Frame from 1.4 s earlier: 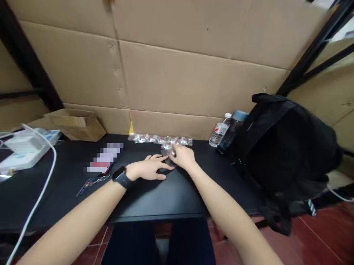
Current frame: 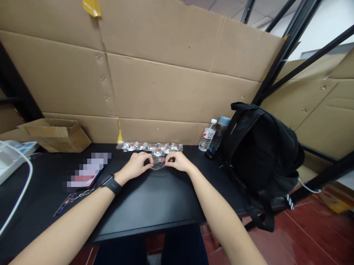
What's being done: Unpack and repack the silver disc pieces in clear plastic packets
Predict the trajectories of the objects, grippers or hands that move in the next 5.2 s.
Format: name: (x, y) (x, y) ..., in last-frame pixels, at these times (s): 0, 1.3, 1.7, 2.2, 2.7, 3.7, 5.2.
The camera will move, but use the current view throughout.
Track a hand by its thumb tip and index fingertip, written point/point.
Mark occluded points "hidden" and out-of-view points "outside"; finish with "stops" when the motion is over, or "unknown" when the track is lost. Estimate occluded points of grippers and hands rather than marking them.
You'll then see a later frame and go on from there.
clear plastic packet with silver discs: (159, 160) (158, 159) (157, 162) (157, 157) (158, 152) stops
left hand: (153, 164)/(152, 165) (152, 165)/(157, 162) (156, 169)/(155, 164) (155, 160)/(154, 156) (141, 153)/(140, 151) (144, 160)/(145, 157) unknown
right hand: (165, 165)/(165, 165) (164, 162)/(163, 152) (162, 166)/(157, 161) (159, 158)/(160, 160) (167, 156)/(166, 153) (159, 167)/(159, 165) (170, 169)/(171, 161)

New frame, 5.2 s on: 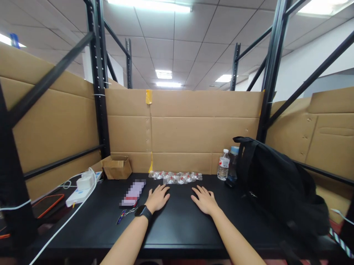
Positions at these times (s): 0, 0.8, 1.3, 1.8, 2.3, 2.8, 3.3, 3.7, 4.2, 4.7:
clear plastic packet: (170, 180) (170, 180) (170, 180) (171, 179) (167, 181) (175, 187) (178, 191) (178, 189) (183, 182) (183, 183)
silver disc: hidden hidden hidden hidden (168, 181) (175, 187) (177, 187) (179, 188) (183, 183) (183, 188)
right hand: (193, 196)/(193, 189) (201, 188)/(197, 187) (198, 192)/(195, 189) (200, 182)/(198, 181) (201, 179)/(200, 178) (188, 191)/(177, 180) (185, 194)/(185, 194) (185, 194)/(186, 191) (189, 181)/(189, 183) (189, 180)/(190, 182)

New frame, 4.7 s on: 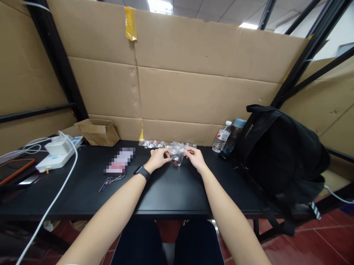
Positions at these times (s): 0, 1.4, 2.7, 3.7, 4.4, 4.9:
clear plastic packet: (176, 154) (163, 146) (125, 144) stops
clear plastic packet: hidden hidden (166, 148) (169, 153) (171, 156) (177, 157)
silver disc: (176, 159) (177, 162) (177, 162) (185, 156) (182, 161) (180, 164)
silver disc: hidden hidden hidden (169, 153) (172, 156) (177, 156)
left hand: (171, 159)/(172, 156) (162, 146)/(165, 146) (166, 153)/(171, 148) (167, 157)/(168, 154) (169, 151)/(169, 152) (175, 152)/(175, 149)
right hand: (184, 151)/(184, 154) (183, 153)/(183, 152) (184, 157)/(181, 156) (184, 162)/(184, 159) (181, 157)/(180, 155) (182, 153)/(182, 155)

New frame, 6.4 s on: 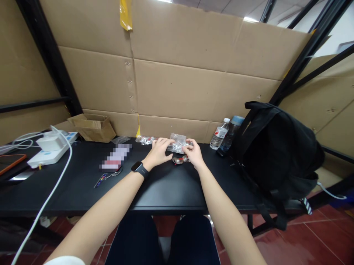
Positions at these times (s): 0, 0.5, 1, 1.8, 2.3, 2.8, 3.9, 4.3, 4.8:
clear plastic packet: (177, 143) (144, 125) hidden hidden (122, 137) stops
silver disc: (185, 158) (185, 158) (185, 158) (185, 158) (185, 158) hidden (186, 158) (180, 150) (173, 150)
silver disc: (178, 148) (181, 149) (183, 149) (182, 150) (176, 154) (172, 158) (177, 159) stops
left hand: (171, 154)/(175, 144) (143, 130)/(142, 128) unknown
right hand: (182, 147)/(186, 142) (182, 146)/(185, 142) (186, 147)/(188, 141) (184, 152)/(183, 149) (174, 151)/(172, 151) (170, 159)/(169, 158) (190, 157)/(188, 154) (182, 149)/(183, 149) (173, 148)/(174, 148)

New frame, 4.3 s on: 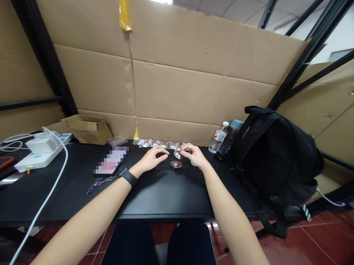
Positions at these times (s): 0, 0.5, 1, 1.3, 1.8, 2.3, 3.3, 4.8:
silver disc: (178, 154) (172, 154) (174, 154) (177, 153) (194, 160) (193, 159) hidden hidden
silver disc: (175, 163) (175, 163) (175, 163) (175, 163) (175, 163) (175, 163) (174, 157) (194, 161)
small red piece: hidden hidden (169, 154) (168, 152) (156, 161) (153, 163) stops
left hand: (167, 156)/(169, 155) (171, 154)/(170, 156) (168, 153)/(168, 154) (166, 152)/(165, 153) (153, 158)/(152, 159) (157, 161)/(158, 159) (161, 157)/(159, 157) (151, 158)/(150, 159)
right hand: (181, 152)/(181, 153) (172, 152)/(172, 152) (169, 160)/(172, 148) (172, 160)/(173, 148) (193, 163)/(192, 156) (190, 165)/(187, 157) (177, 156)/(177, 158) (194, 167)/(193, 159)

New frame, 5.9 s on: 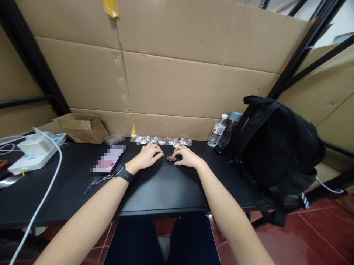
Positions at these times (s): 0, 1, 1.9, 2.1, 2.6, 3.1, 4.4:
silver disc: (171, 159) (170, 160) (194, 155) (194, 156) (193, 154) (189, 163) (189, 166)
small red piece: (171, 162) (167, 162) (151, 157) (152, 158) (152, 157) (152, 163) (153, 163)
left hand: (162, 154)/(163, 156) (167, 158)/(167, 159) (148, 153)/(146, 155) (148, 155)/(147, 157) (154, 160)/(152, 156) (153, 165)/(151, 163) (159, 172)/(163, 156)
right hand: (175, 164)/(172, 159) (171, 161)/(169, 160) (193, 151)/(192, 151) (196, 153)/(194, 153) (190, 159)/(190, 155) (190, 168)/(184, 160) (177, 154)/(177, 147)

